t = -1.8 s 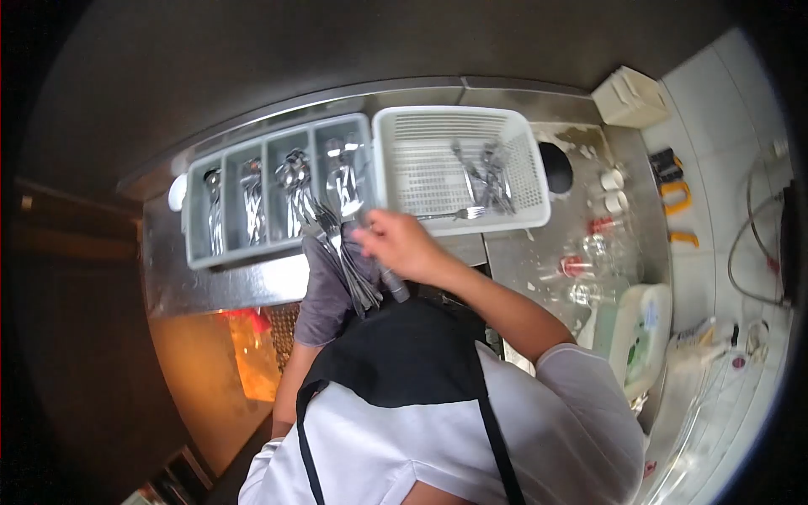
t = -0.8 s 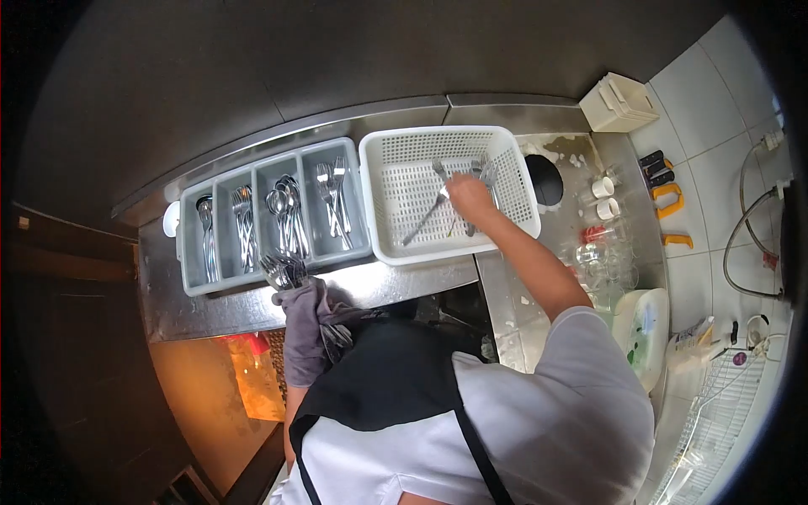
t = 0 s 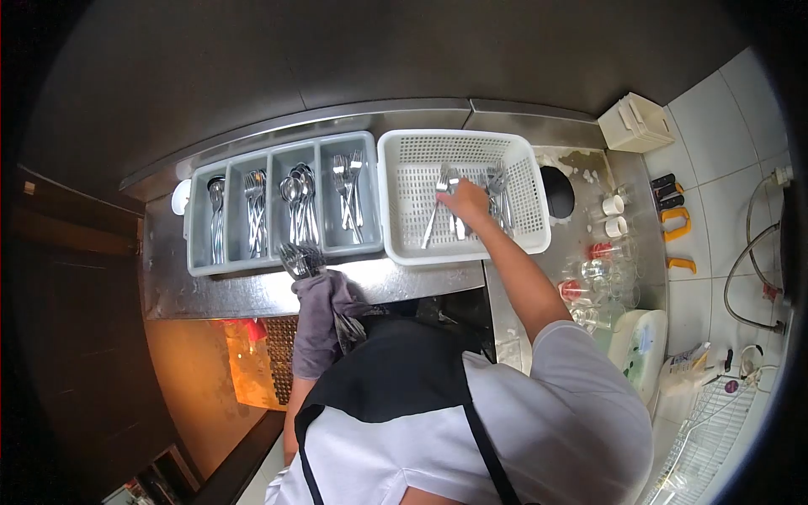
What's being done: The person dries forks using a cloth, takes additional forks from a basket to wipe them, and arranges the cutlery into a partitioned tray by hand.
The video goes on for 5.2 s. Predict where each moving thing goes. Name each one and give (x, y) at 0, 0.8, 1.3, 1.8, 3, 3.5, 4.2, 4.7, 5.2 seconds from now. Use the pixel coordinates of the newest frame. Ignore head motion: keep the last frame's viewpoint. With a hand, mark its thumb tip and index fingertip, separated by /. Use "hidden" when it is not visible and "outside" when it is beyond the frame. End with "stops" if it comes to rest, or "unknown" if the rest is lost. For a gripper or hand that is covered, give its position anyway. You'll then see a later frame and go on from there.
purple-gray cloth: (321, 313) (321, 324) (316, 319) (318, 323) (251, 333) (259, 331) (159, 350) (211, 342) (268, 321)
large bunch of metal forks: (321, 290) (333, 299) (342, 299) (321, 305) (257, 308) (264, 308) (87, 360) (184, 332) (240, 308)
small bunch of metal forks: (454, 205) (417, 217) (323, 339) hidden hidden hidden hidden hidden hidden
left hand: (330, 279)/(336, 289) (344, 292)/(356, 302) (348, 278)/(359, 292) (349, 323)/(348, 320) (276, 322)/(276, 319) (280, 306)/(284, 312) (97, 351)/(83, 341) (208, 346)/(206, 340) (265, 338)/(259, 346)
right hand: (437, 196)/(460, 192) (420, 198)/(432, 199) (393, 256)/(402, 259) (312, 297)/(335, 299) (261, 291)/(266, 278) (269, 277)/(274, 254) (311, 348)/(320, 326) (216, 335)/(216, 335) (263, 307)/(255, 290)

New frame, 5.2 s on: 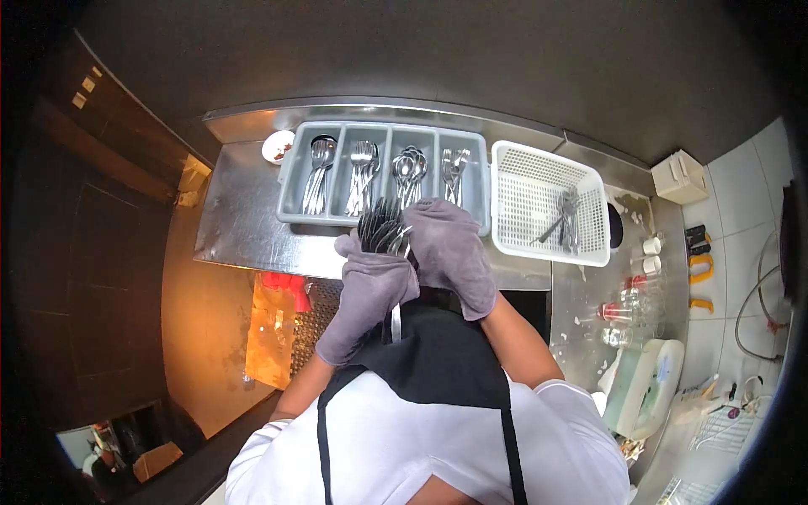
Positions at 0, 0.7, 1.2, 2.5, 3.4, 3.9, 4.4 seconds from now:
purple-gray cloth: (417, 263) (493, 305) (512, 302) (432, 263) (368, 279) (368, 286) (418, 270)
large bunch of metal forks: (385, 246) (464, 235) (477, 241) (421, 245) (345, 274) (346, 264) (399, 244)
left hand: (402, 281)/(396, 287) (463, 272)/(454, 273) (477, 276)/(468, 277) (441, 271)/(431, 283) (383, 293)/(379, 297) (380, 283)/(378, 298) (421, 272)/(422, 277)
right hand: (414, 249)/(416, 230) (575, 347)/(566, 327) (578, 337)/(591, 318) (446, 234)/(445, 223) (370, 235)/(375, 222) (376, 236)/(369, 234) (440, 223)/(427, 226)

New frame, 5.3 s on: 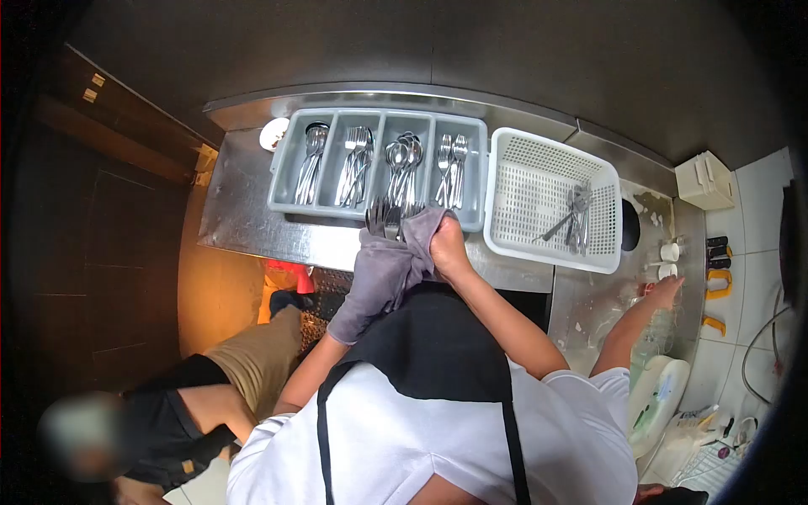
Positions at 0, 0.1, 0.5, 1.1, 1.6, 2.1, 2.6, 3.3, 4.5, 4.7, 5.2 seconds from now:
left hand: (411, 268)/(402, 271) (410, 270)/(401, 273) (412, 261)/(411, 267) (406, 264)/(404, 265) (401, 266)/(399, 258) (405, 255)/(402, 260) (401, 269)/(398, 266) (405, 252)/(400, 257) (402, 262)/(401, 261) (405, 245)/(411, 237) (401, 273)/(391, 269)
right hand: (414, 227)/(411, 227) (420, 219)/(416, 220) (425, 219)/(417, 220) (426, 217)/(417, 219) (444, 194)/(435, 192) (436, 204)/(418, 208) (402, 233)/(399, 229) (426, 214)/(417, 208) (418, 224)/(412, 221) (431, 208)/(417, 211) (398, 239)/(397, 235)

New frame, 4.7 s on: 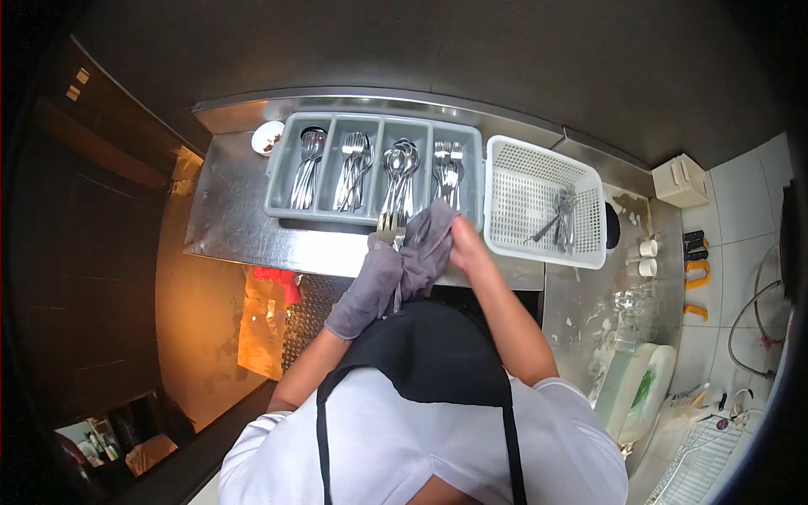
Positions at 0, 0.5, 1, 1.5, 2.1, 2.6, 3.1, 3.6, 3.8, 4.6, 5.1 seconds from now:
purple-gray cloth: (399, 268) (391, 269) (389, 265) (397, 264) (385, 268) (365, 266) (338, 279) (330, 281) (329, 278) (315, 276) (287, 281)
large bunch of metal forks: (389, 236) (395, 236) (383, 235) (384, 238) (376, 233) (345, 239) (322, 245) (318, 241) (320, 239) (298, 242) (285, 237)
left hand: (420, 246)/(422, 239) (413, 274)/(403, 271) (394, 270)/(388, 271) (401, 263)/(397, 263) (399, 267)/(397, 269) (359, 264)/(357, 264) (336, 265)/(344, 269) (329, 268)/(333, 269) (338, 272)/(342, 267) (313, 262)/(318, 265) (276, 270)/(277, 265)
right hand: (437, 211)/(423, 214) (407, 242)/(405, 238) (419, 234)/(413, 229) (440, 207)/(427, 211) (409, 209)/(409, 208) (418, 203)/(409, 197) (351, 235)/(344, 236) (333, 238)/(333, 235) (343, 239)/(342, 238) (329, 231)/(321, 230) (294, 233)/(294, 232)

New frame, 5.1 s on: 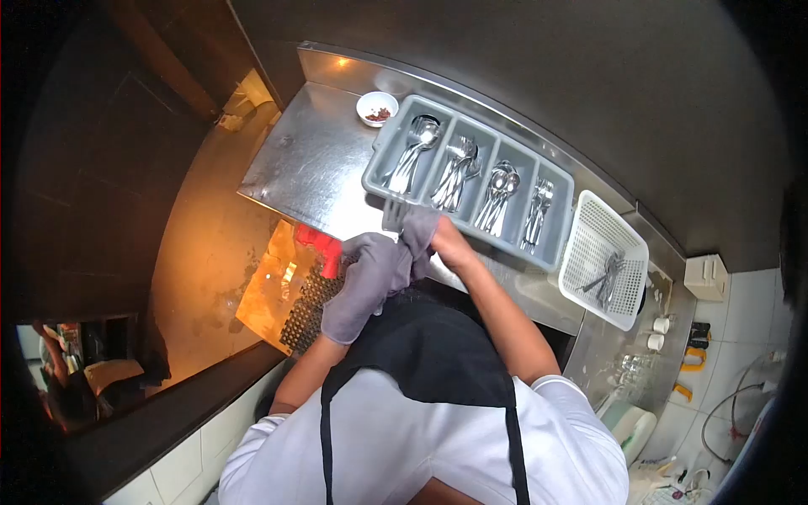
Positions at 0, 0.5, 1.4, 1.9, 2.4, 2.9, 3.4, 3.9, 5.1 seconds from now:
purple-gray cloth: (383, 268) (416, 273) (408, 274) (384, 256) (426, 265) (478, 274) (484, 275) (491, 281) (509, 271)
large bunch of metal forks: (395, 221) (444, 233) (414, 228) (384, 216) (458, 229) hidden hidden hidden hidden
left hand: (374, 252)/(375, 247) (432, 268)/(427, 273) (414, 262)/(412, 260) (391, 244)/(381, 245) (443, 252)/(434, 247) (495, 271)/(489, 269) (499, 274)/(498, 265) (509, 294)/(515, 279) (538, 240)/(510, 218)
right hand: (411, 222)/(404, 219) (460, 247)/(456, 237) (438, 226)/(429, 219) (421, 196)/(410, 197) (478, 223)/(463, 220) (536, 238)/(521, 231) (524, 246)/(519, 237) (535, 244)/(520, 239) (604, 267)/(602, 272)

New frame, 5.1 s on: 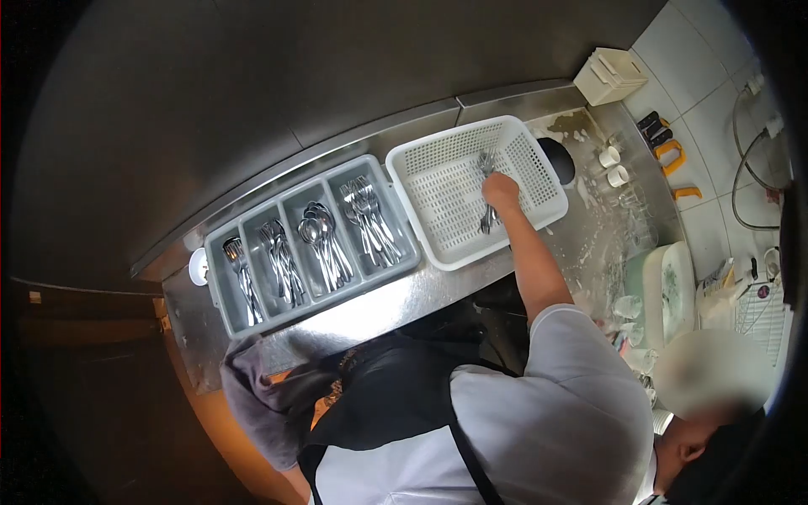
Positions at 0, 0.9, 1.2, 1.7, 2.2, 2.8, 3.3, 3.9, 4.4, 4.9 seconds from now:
purple-gray cloth: (268, 401) (337, 346) (339, 346) (239, 424) (207, 444) (201, 437) (189, 440) (277, 406) (321, 356) (319, 329)
bunch of metal forks: (489, 192) (475, 193) (336, 319) (228, 407) (209, 427) (172, 438) (137, 450) (243, 422) (289, 368) (304, 328)
left hand: (266, 359)/(250, 349) (321, 316)/(344, 305) (337, 313)/(337, 304) (204, 397)/(216, 407) (206, 424)/(211, 421) (175, 432)/(163, 418) (131, 449)/(118, 433) (263, 429)/(250, 422) (320, 387)/(307, 382) (324, 336)/(318, 340)
right hand: (486, 184)/(490, 188) (466, 186)/(475, 185) (342, 313)/(343, 306) (277, 413)/(282, 409) (232, 418)/(251, 430) (253, 427)/(253, 413) (293, 393)/(281, 384) (313, 378)/(305, 375) (348, 302)/(343, 301) (331, 283)/(333, 279)

